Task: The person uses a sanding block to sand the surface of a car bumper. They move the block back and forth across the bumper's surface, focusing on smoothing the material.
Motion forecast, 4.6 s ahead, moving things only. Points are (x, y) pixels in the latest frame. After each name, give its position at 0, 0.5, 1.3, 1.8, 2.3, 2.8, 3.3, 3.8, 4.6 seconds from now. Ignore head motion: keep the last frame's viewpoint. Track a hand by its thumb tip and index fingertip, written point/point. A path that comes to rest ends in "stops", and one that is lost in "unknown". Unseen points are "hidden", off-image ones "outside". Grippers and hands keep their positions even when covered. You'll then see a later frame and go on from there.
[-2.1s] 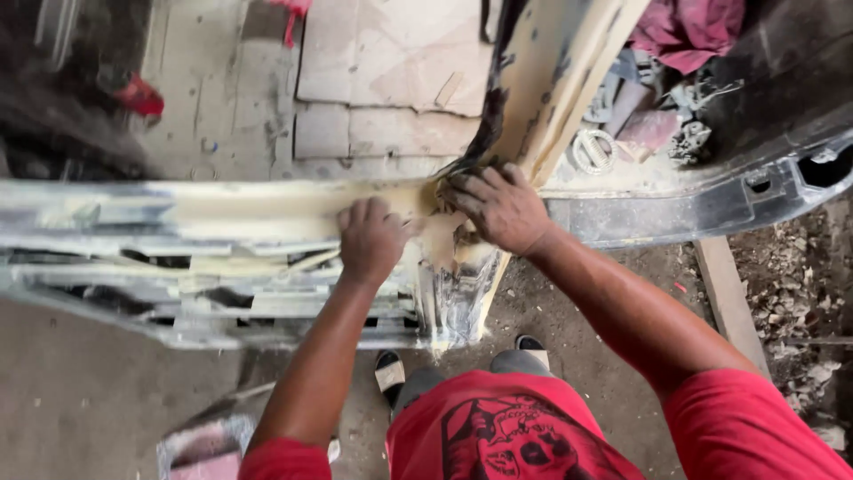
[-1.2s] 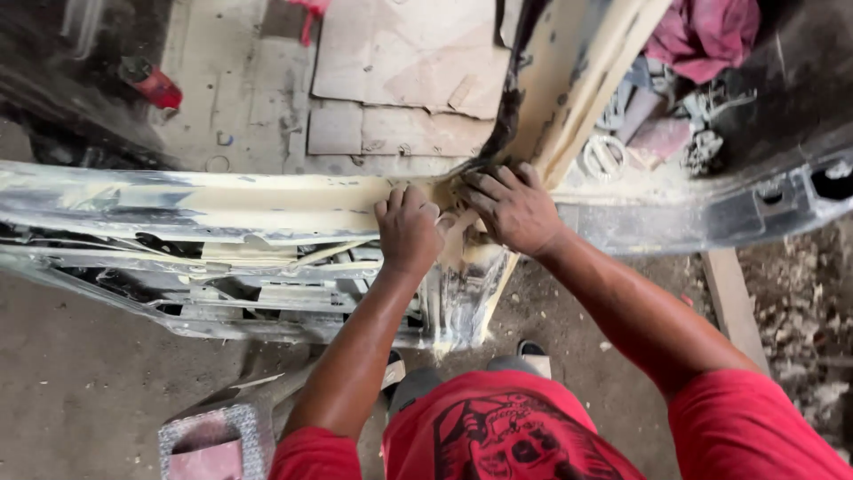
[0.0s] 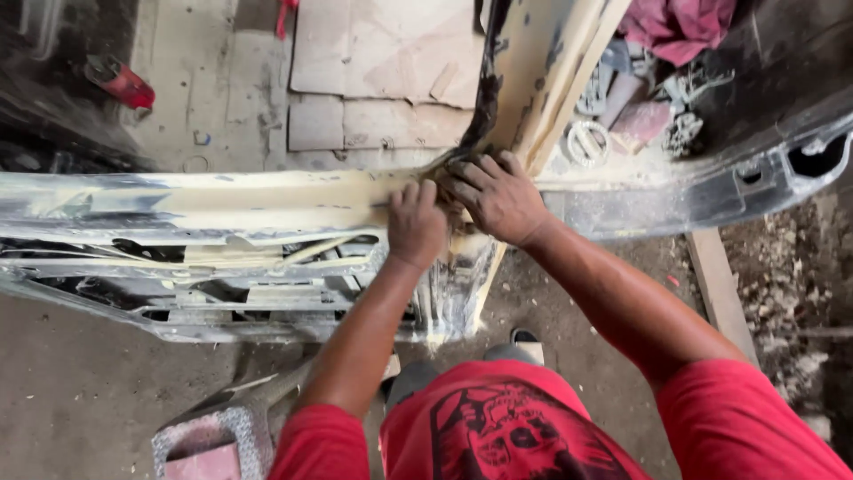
left hand: (435, 208)/(426, 221) (431, 211)/(422, 214) (424, 219)/(419, 228) (421, 210)/(406, 207) (439, 219)/(436, 214) (442, 215)/(435, 224) (433, 207)/(430, 215) (444, 212)/(427, 223) (434, 216)/(430, 225)
right hand: (459, 213)/(449, 184) (461, 234)/(447, 186) (459, 245)/(443, 189) (456, 238)/(442, 182) (456, 225)/(442, 186) (461, 241)/(441, 184) (459, 225)/(444, 186) (464, 238)/(451, 186) (463, 235)/(447, 188)

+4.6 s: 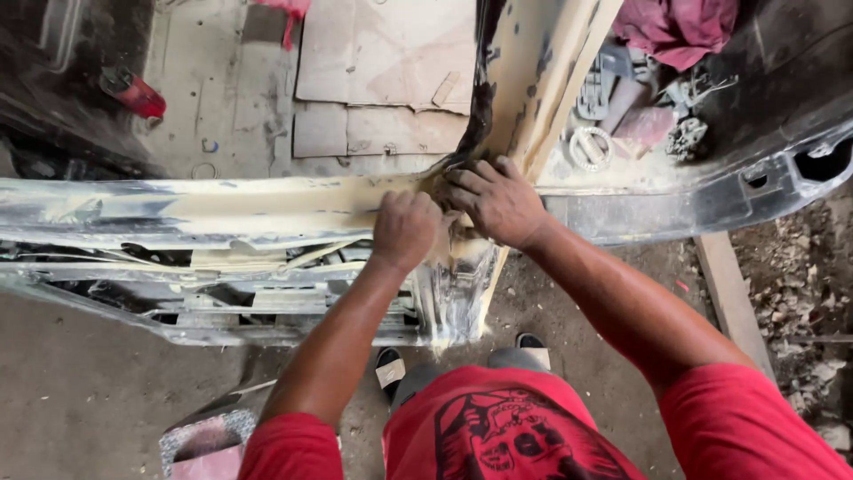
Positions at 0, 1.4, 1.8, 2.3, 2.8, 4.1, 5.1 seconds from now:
folded piece of sandpaper: (444, 223) hidden (403, 222) (361, 204) (310, 204) (272, 192) (401, 207)
crumpled whitish rag: (446, 187) (445, 188) (443, 190) (454, 187) (421, 216) (301, 198) (447, 252)
left hand: (431, 218)/(427, 227) (433, 222)/(428, 227) (411, 212)/(385, 223) (367, 205)/(344, 198) (313, 203)/(299, 200) (270, 184)/(267, 182) (398, 202)/(398, 194)
right hand: (458, 236)/(442, 190) (459, 239)/(440, 192) (457, 240)/(440, 187) (454, 240)/(447, 179) (437, 215)/(421, 206) (290, 228)/(288, 198) (459, 242)/(449, 237)

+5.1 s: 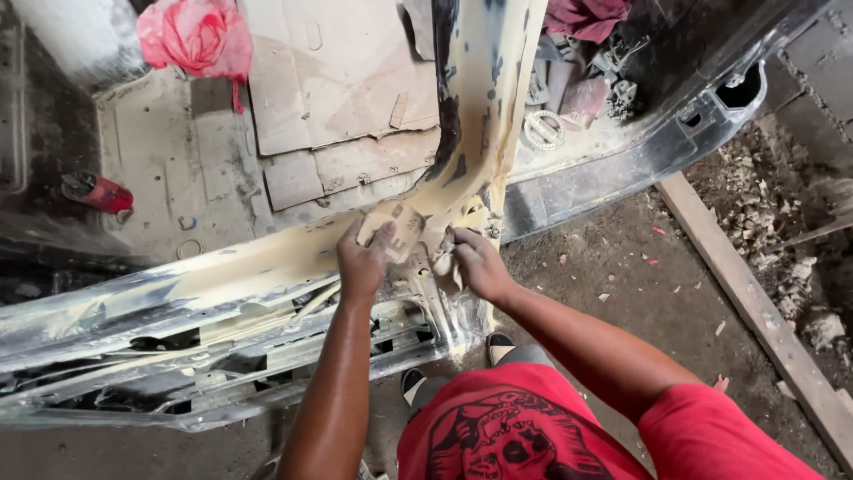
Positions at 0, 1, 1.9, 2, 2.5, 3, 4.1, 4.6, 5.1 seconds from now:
folded piece of sandpaper: (393, 228) (485, 153) (486, 138) (485, 113) (496, 163) (509, 138) (496, 164) (493, 174) (495, 182)
crumpled whitish rag: (446, 259) (517, 183) (528, 155) (531, 155) (533, 158) (537, 160) (535, 157) (530, 162) (538, 162)
left hand: (390, 224)/(387, 217) (487, 184)/(487, 153) (503, 161)/(494, 143) (501, 141)/(490, 117) (504, 189)/(499, 163) (526, 166)/(512, 139) (505, 190)/(496, 167) (501, 197)/(493, 175) (502, 203)/(491, 180)
right hand: (455, 247)/(444, 245) (501, 170)/(501, 177) (510, 156)/(517, 154) (512, 156)/(519, 149) (512, 154)/(519, 144) (520, 159)/(527, 141) (517, 158)/(520, 146) (511, 161)/(516, 151) (520, 157)/(523, 149)

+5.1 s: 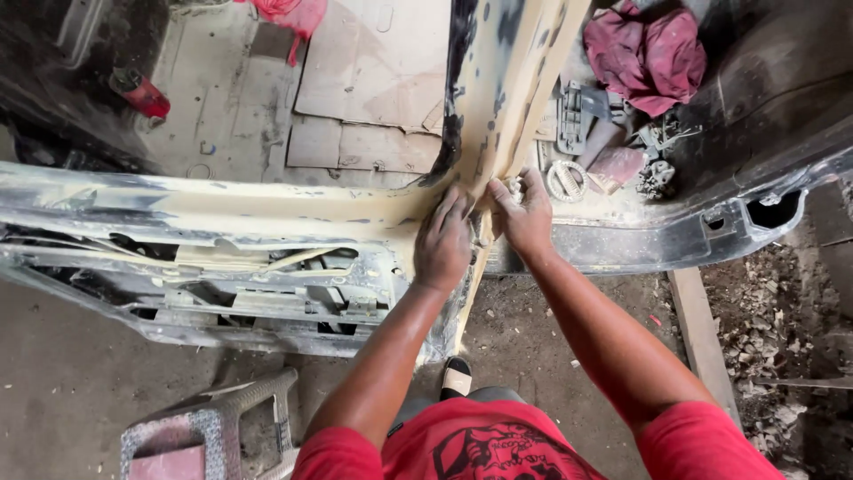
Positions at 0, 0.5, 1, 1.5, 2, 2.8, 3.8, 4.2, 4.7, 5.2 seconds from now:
folded piece of sandpaper: (464, 195) (474, 190) (475, 182) (476, 187) (478, 176) (292, 202) (242, 168) (211, 170) (147, 165) (172, 155)
crumpled whitish rag: (512, 191) (518, 186) (511, 194) (516, 192) (517, 185) (538, 173) (354, 197) (296, 205) (335, 203) (152, 194)
left hand: (464, 217)/(460, 191) (470, 218)/(469, 192) (477, 209)/(474, 183) (479, 211)/(475, 187) (478, 204)/(477, 182) (297, 228)/(303, 208) (241, 186)/(246, 176) (213, 188)/(217, 171) (152, 177)/(156, 161) (179, 171)/(180, 156)
right hand: (495, 179)/(504, 174) (501, 177)/(511, 163) (495, 183)/(506, 171) (501, 180)/(511, 170) (502, 173)/(510, 168) (513, 172)/(539, 170) (257, 220)/(249, 206) (282, 213)/(302, 183) (332, 222)/(341, 192) (183, 224)/(189, 194)

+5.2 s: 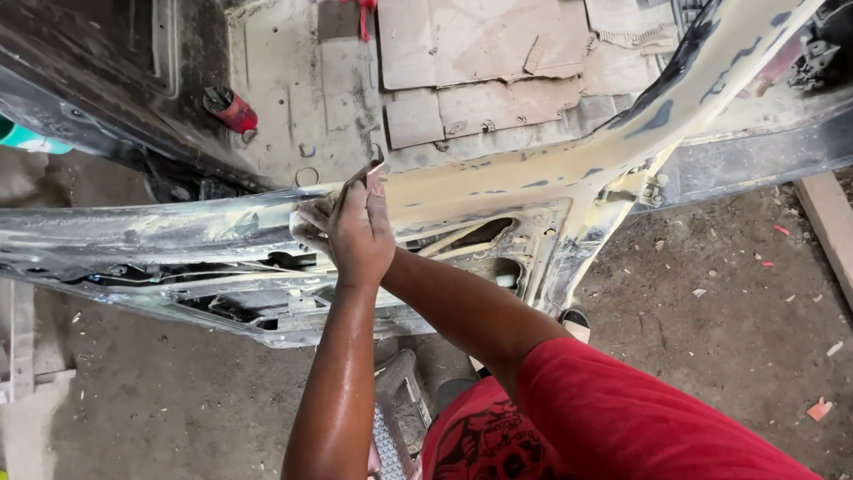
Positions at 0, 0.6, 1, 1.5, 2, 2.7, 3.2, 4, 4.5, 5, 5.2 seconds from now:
folded piece of sandpaper: (368, 172) (490, 142) (542, 144) (586, 120) (674, 153) (709, 133) (670, 115) (660, 121) (682, 108) (660, 129) (675, 127)
crumpled whitish rag: (311, 221) (654, 104) (557, 175) (643, 110) (663, 191) (635, 184) (621, 148) (616, 151) (620, 143) (618, 144) (612, 147)
left hand: (378, 188)/(375, 171) (489, 161)/(492, 144) (537, 166)/(538, 155) (582, 142)/(580, 128) (680, 167)/(679, 159) (636, 201)/(627, 179) (606, 163)/(621, 120) (613, 166)/(616, 128) (618, 151)/(616, 120) (629, 152)/(615, 131) (623, 153)/(609, 133)
right hand: (347, 244)/(342, 213) (651, 130)/(620, 110) (566, 195)/(545, 174) (664, 130)/(626, 116) (668, 194)/(659, 148) (714, 143)/(711, 124) (668, 134)/(673, 105) (660, 132)/(654, 115) (677, 130)/(685, 93) (659, 146)/(664, 123) (672, 148)/(683, 116)

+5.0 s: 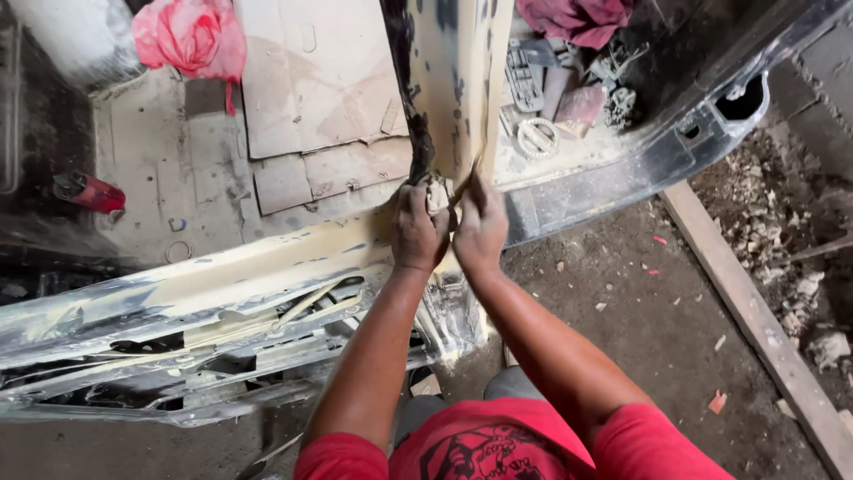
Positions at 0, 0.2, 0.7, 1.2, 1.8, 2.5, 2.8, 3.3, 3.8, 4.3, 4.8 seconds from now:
folded piece of sandpaper: (469, 180) (467, 181) (472, 164) (470, 183) (473, 132) (476, 147) (467, 177) (470, 178) (452, 225) (467, 183) (448, 216)
right hand: (470, 195)/(473, 174) (468, 199)/(473, 171) (475, 179)/(470, 158) (469, 205)/(472, 180) (477, 158)/(476, 125) (478, 161)/(471, 145) (468, 182)/(469, 167) (470, 195)/(469, 181) (453, 224)/(455, 204) (463, 203)/(466, 185) (452, 218)/(455, 202)

